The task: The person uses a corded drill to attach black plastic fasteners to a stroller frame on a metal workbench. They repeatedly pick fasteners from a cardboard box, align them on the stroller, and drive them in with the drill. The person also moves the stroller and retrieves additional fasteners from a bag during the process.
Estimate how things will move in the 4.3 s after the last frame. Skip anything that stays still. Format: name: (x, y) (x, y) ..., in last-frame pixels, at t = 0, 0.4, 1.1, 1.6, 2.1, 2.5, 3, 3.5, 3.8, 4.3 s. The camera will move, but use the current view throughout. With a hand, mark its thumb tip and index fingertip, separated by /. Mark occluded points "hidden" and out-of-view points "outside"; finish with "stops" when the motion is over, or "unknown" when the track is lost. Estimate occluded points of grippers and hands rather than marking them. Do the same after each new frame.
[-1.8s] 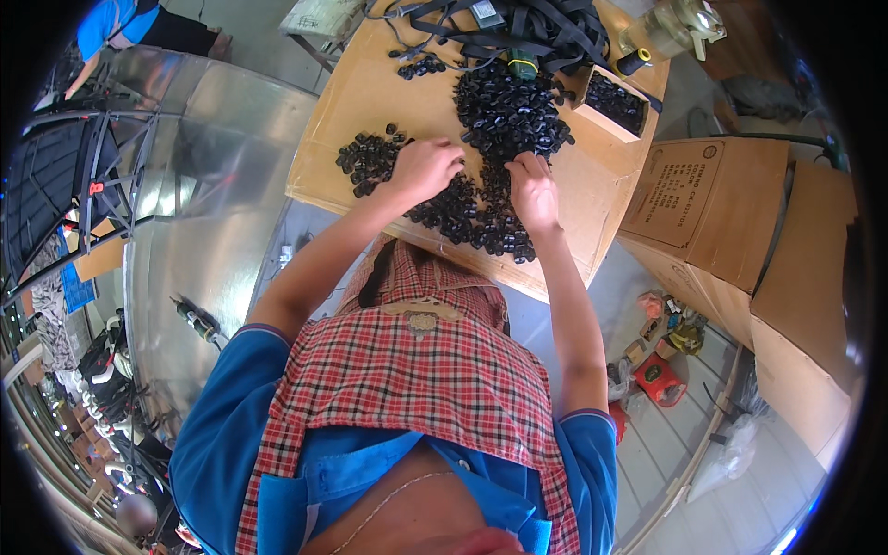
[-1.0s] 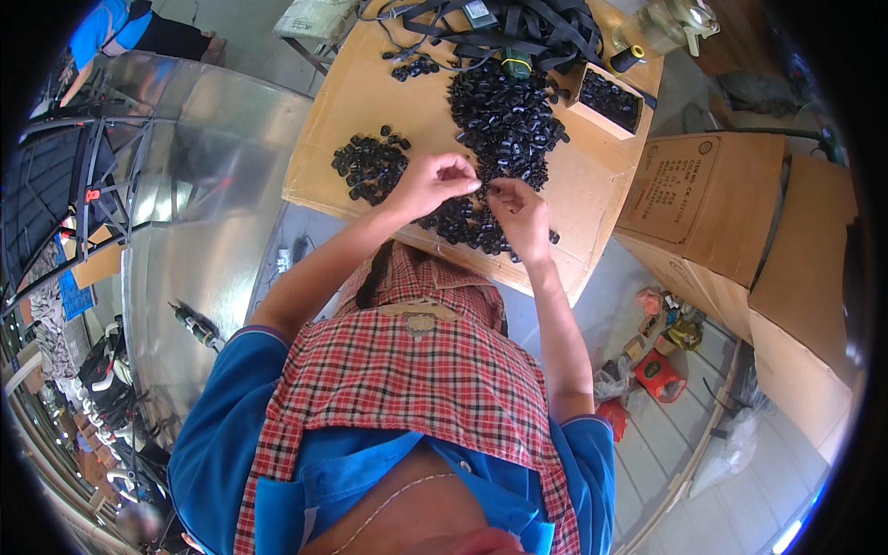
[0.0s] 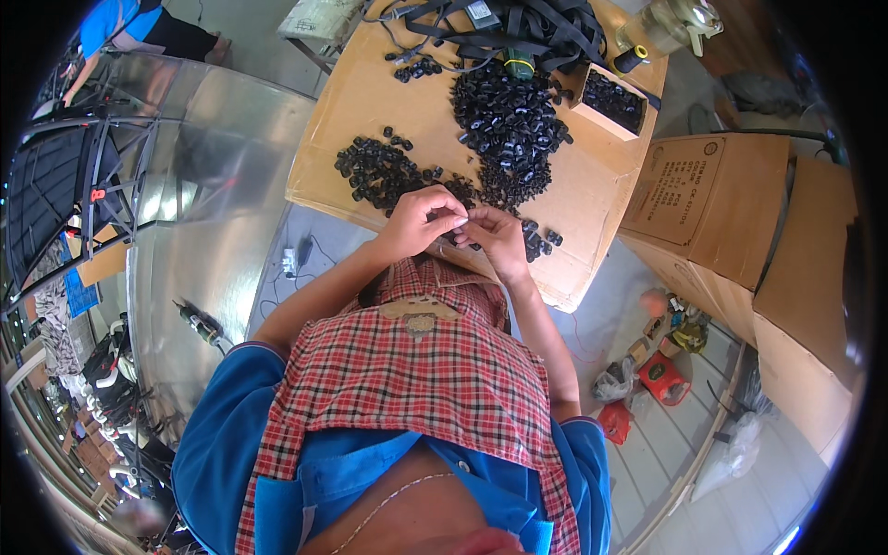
small black plastic fastener: hidden hidden hidden (476, 209) (469, 201) (447, 182) (456, 198) hidden hidden hidden
left hand: (460, 217)/(460, 215) (457, 214)/(455, 206) (461, 168)/(459, 166) (470, 215)/(471, 210) (468, 209)/(466, 199) (447, 183)/(444, 172) (454, 201)/(452, 192) (459, 177)/(458, 173) (465, 166)/(462, 164) (458, 206)/(461, 203)
right hand: (464, 224)/(460, 218) (464, 222)/(458, 212) (525, 177)/(531, 175) (477, 217)/(475, 204) (474, 217)/(469, 199) (459, 204)/(455, 184) (460, 209)/(458, 195) (521, 169)/(519, 161) (527, 166)/(523, 155) (470, 210)/(471, 196)

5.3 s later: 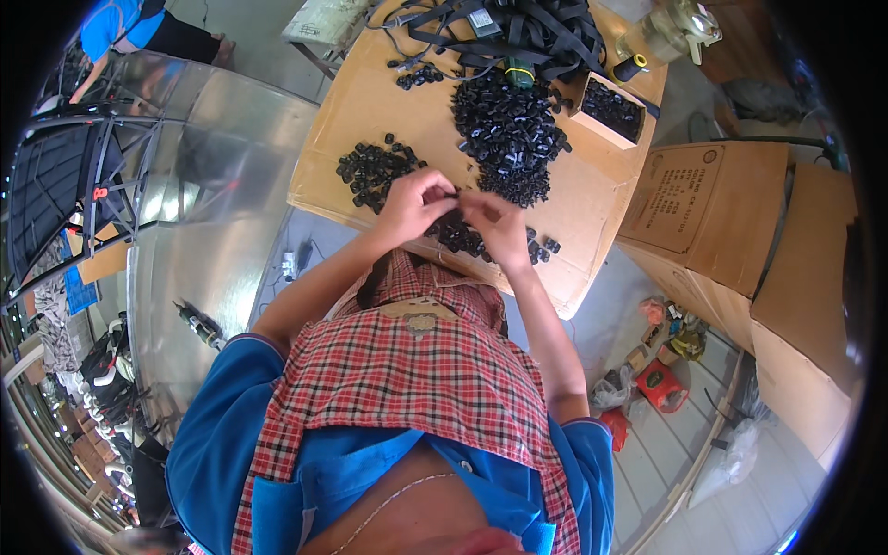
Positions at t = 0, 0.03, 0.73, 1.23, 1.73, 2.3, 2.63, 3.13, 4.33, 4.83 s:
small black plastic fastener: hidden hidden (476, 181) (470, 217) (461, 226) (429, 167) hidden hidden hidden hidden
small black plastic fastener: hidden hidden hidden hidden hidden hidden hidden hidden (480, 207) (460, 200)
left hand: (453, 201)/(448, 191) (449, 194)/(444, 186) (476, 187)/(477, 181) (466, 220)/(464, 214) (455, 228)/(454, 222) (429, 180)/(432, 174) (458, 196)/(461, 191) (480, 188)/(479, 182) (470, 215)/(473, 209) (460, 212)/(456, 196)
right hand: (474, 209)/(473, 190) (481, 200)/(482, 182) (510, 193)/(511, 183) (472, 223)/(469, 208) (461, 232)/(457, 218) (490, 223)/(487, 212) (503, 220)/(501, 207) (509, 182)/(509, 169) (488, 209)/(490, 203) (464, 220)/(462, 203)

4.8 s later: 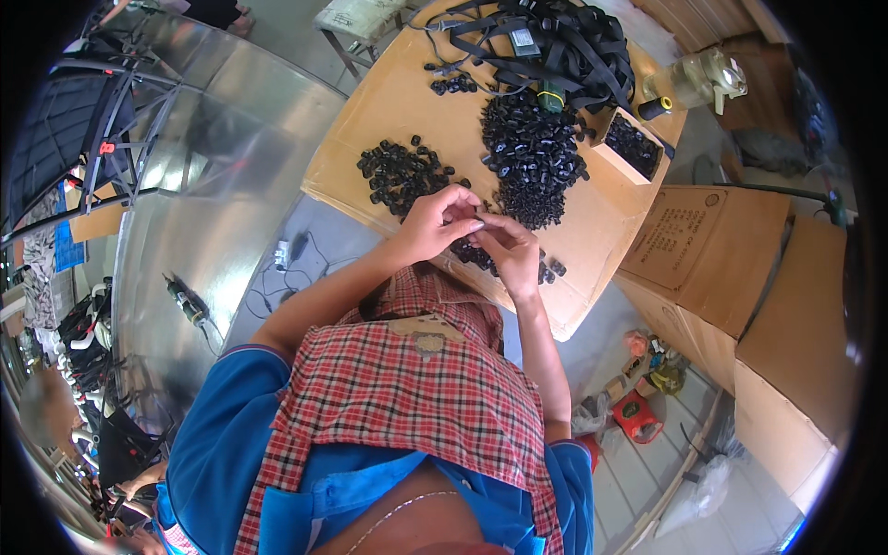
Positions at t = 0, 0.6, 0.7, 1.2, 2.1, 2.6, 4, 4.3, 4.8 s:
left hand: (477, 223)/(476, 207) (484, 191)/(484, 190) (497, 201)/(495, 200) (518, 217)/(516, 212) (407, 136)/(411, 133) (481, 195)/(479, 192) (434, 159)/(435, 150) (445, 156)/(445, 152) (495, 192)/(497, 187)
right hand: (479, 232)/(479, 215) (540, 180)/(537, 167) (545, 186)/(546, 176) (518, 215)/(520, 205) (525, 198)/(526, 187) (527, 182)/(528, 176) (504, 210)/(507, 193) (558, 196)/(563, 191) (558, 199)/(559, 196)

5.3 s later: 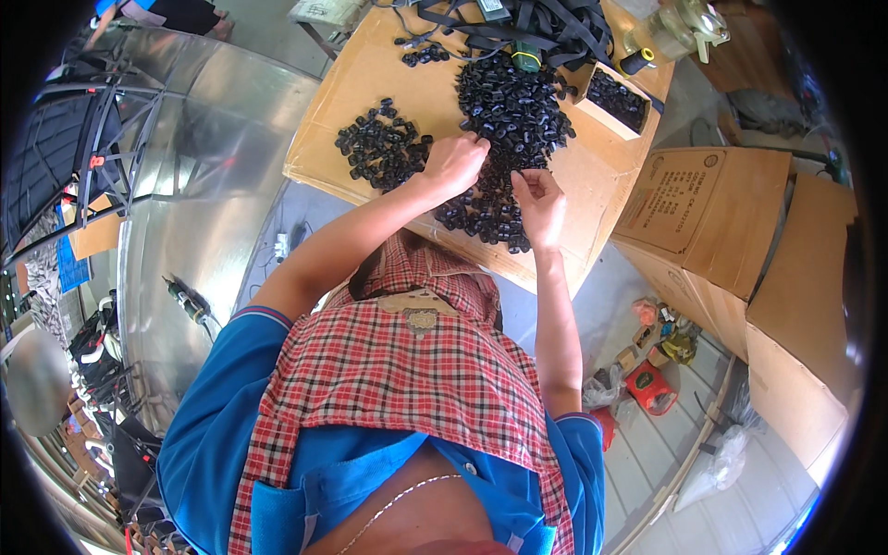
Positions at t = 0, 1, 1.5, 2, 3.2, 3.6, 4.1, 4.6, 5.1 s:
left hand: (476, 158)/(477, 152) (477, 189)/(477, 183) (391, 107)/(393, 102) (473, 167)/(473, 163) (455, 150)/(453, 147) (470, 151)/(466, 148) (463, 153)/(465, 145) (462, 144)/(462, 139) (486, 194)/(486, 186)
right hand: (514, 178)/(520, 175) (480, 194)/(478, 180) (527, 172)/(527, 158) (530, 157)/(532, 151) (521, 158)/(521, 153) (520, 169)/(520, 169) (506, 183)/(508, 176) (500, 189)/(500, 181) (492, 193)/(492, 182)

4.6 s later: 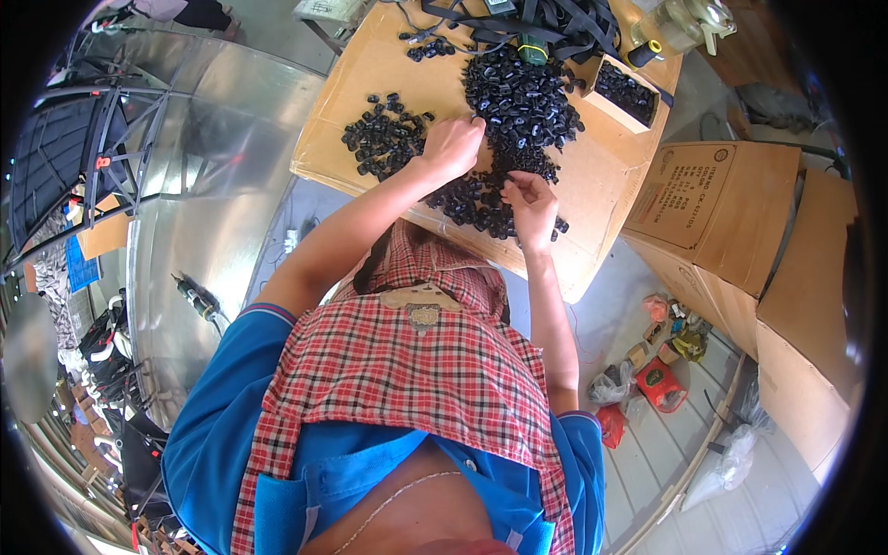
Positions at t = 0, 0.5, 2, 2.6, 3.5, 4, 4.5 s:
small black plastic fastener: hidden hidden hidden (505, 172) (487, 169) hidden hidden
left hand: (470, 139)/(470, 133) (495, 188)/(495, 180) (490, 153)/(485, 146) (497, 174)/(500, 167) (489, 181)/(485, 163) (451, 123)/(451, 119) (494, 163)/(494, 158)
right hand: (509, 183)/(509, 175) (500, 187)/(500, 176) (516, 151)/(524, 150) (508, 181)/(508, 172) (495, 187)/(490, 168) (561, 146)/(561, 135) (565, 154)/(568, 144)

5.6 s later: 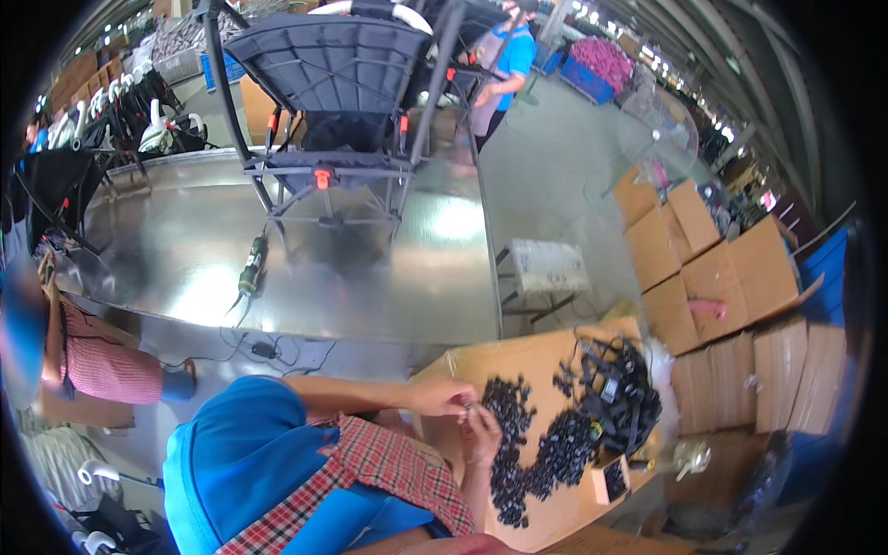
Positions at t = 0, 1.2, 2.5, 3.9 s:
green corded drill: (253, 265) (253, 265) (250, 301) (231, 258)
black stroller: (336, 118) (336, 118) (325, 108) (314, 141)
small black plastic fastener: (468, 407) hidden hidden (299, 192)
left hand: (464, 413)/(470, 402) (332, 314)/(330, 306) (248, 281)/(262, 290) (232, 284)/(260, 231)
right hand: (471, 411)/(472, 403) (349, 294)/(346, 292) (360, 198)/(357, 195) (302, 198)/(300, 183)

